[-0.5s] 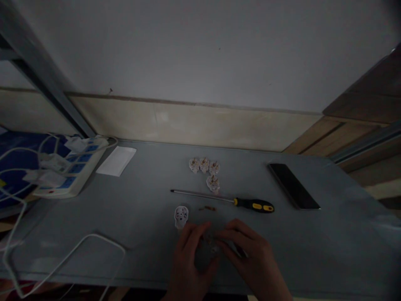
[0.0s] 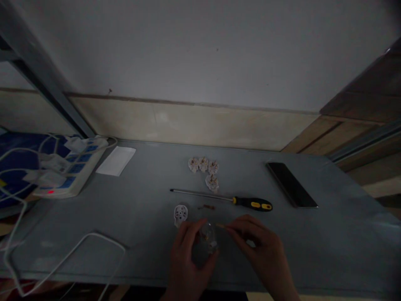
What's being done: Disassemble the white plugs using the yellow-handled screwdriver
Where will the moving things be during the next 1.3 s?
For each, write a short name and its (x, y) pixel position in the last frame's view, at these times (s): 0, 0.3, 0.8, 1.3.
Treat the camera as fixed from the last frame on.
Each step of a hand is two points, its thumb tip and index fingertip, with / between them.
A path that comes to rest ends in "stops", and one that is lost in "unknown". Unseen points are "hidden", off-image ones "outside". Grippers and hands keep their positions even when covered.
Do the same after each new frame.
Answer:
clear plastic plug body: (209, 237) (209, 237) (208, 243) (215, 249)
brass plug pin: (221, 226) (217, 214) stops
right hand: (228, 229)/(225, 230) (223, 219)/(219, 216) (216, 236)/(210, 241) (231, 222)/(231, 219)

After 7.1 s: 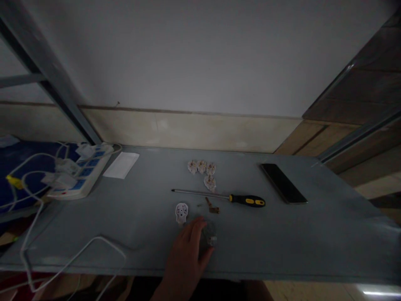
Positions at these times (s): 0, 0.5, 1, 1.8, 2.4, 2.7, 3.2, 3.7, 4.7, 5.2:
clear plastic plug body: (210, 235) (207, 234) (203, 236) (198, 231) (194, 232) (195, 231) (195, 232) (195, 231) (194, 232) (197, 231)
brass plug pin: (214, 208) (214, 208) (214, 208) (214, 208) (214, 208) (214, 208) (212, 208) (213, 214) (199, 231) hidden
brass plug pin: (214, 212) (214, 212) (214, 212) (211, 212) (199, 222) (197, 222) hidden hidden hidden hidden
left hand: (203, 244)/(207, 224) (201, 245)/(207, 222) (196, 245)/(202, 223) (195, 242)/(193, 219) (191, 241)/(191, 218) (191, 243)/(190, 219) (192, 246)/(190, 220) stops

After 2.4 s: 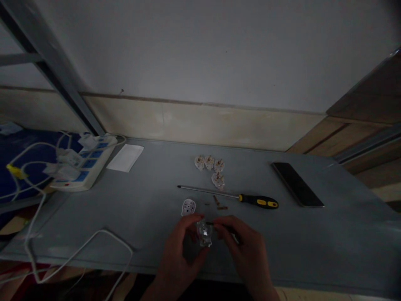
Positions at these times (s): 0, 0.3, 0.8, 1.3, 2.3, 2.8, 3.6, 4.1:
brass plug pin: (217, 201) (217, 201) (217, 201) (217, 201) (217, 201) (217, 201) (215, 230) (206, 228)
brass plug pin: (222, 208) (222, 208) (221, 207) (222, 214) (207, 232) hidden hidden hidden
right hand: (218, 224)/(214, 225) (214, 223)/(210, 226) (223, 214)/(221, 214) (226, 216)/(222, 215) (212, 236)/(209, 238) (216, 218)/(212, 216) (222, 233)/(218, 235) (217, 235)/(208, 231)

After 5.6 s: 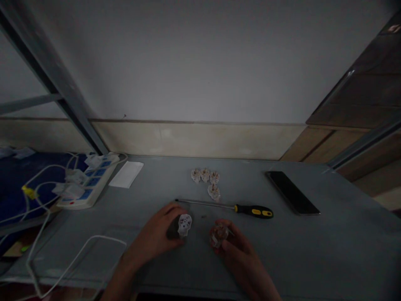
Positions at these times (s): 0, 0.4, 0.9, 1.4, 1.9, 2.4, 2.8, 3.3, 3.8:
clear plastic plug body: (219, 236) (211, 234) (210, 232) (210, 231) (206, 226) (206, 230) (207, 236) (209, 234) (203, 235)
white plug cover: (184, 225) (198, 229) (203, 232) (206, 229) (201, 221) (204, 223) (207, 230) (209, 227) (202, 230)
left hand: (179, 241)/(190, 216) (197, 246)/(202, 218) (203, 248)/(207, 220) (209, 248)/(208, 217) (202, 223)/(202, 214) (205, 224)/(201, 231) (209, 231)/(201, 240) (209, 228)/(199, 238) (200, 233)/(202, 234)
right hand: (222, 240)/(217, 223) (206, 236)/(210, 231) (207, 231)/(210, 229) (209, 227)/(209, 229) (203, 231)/(205, 222) (213, 226)/(209, 223) (205, 227)/(210, 246) (204, 239)/(207, 254) (260, 224)/(258, 210)

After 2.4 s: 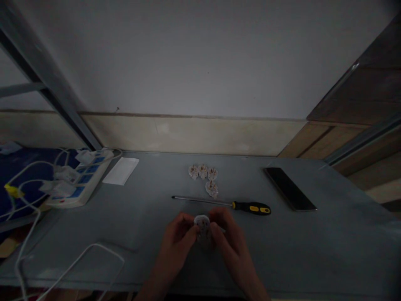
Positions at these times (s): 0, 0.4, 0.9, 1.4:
left hand: (202, 224)/(198, 231) (207, 232)/(198, 240) (207, 229)/(196, 239) (197, 232)/(199, 233)
right hand: (211, 226)/(206, 222) (203, 227)/(208, 246) (201, 240)/(205, 254) (258, 222)/(256, 208)

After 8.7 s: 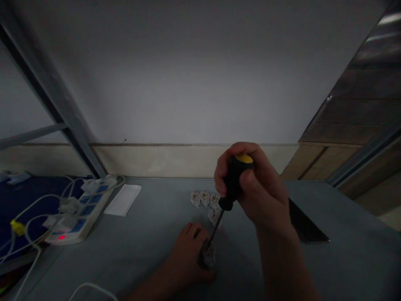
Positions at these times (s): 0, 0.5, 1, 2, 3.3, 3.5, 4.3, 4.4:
yellow and black screwdriver: (226, 201) (225, 200) (228, 196) (227, 194) (212, 205) stops
left hand: (215, 283)/(212, 243) (214, 281)/(211, 242) (213, 279)/(210, 243) (214, 281)/(209, 244) (205, 268)/(205, 242) stops
right hand: (245, 169)/(234, 156) (241, 164)/(241, 154) (248, 156)/(243, 151) (247, 156)/(240, 147) (250, 169)/(222, 167) (230, 185)/(234, 166) (257, 171)/(230, 165) (257, 174)/(225, 168)

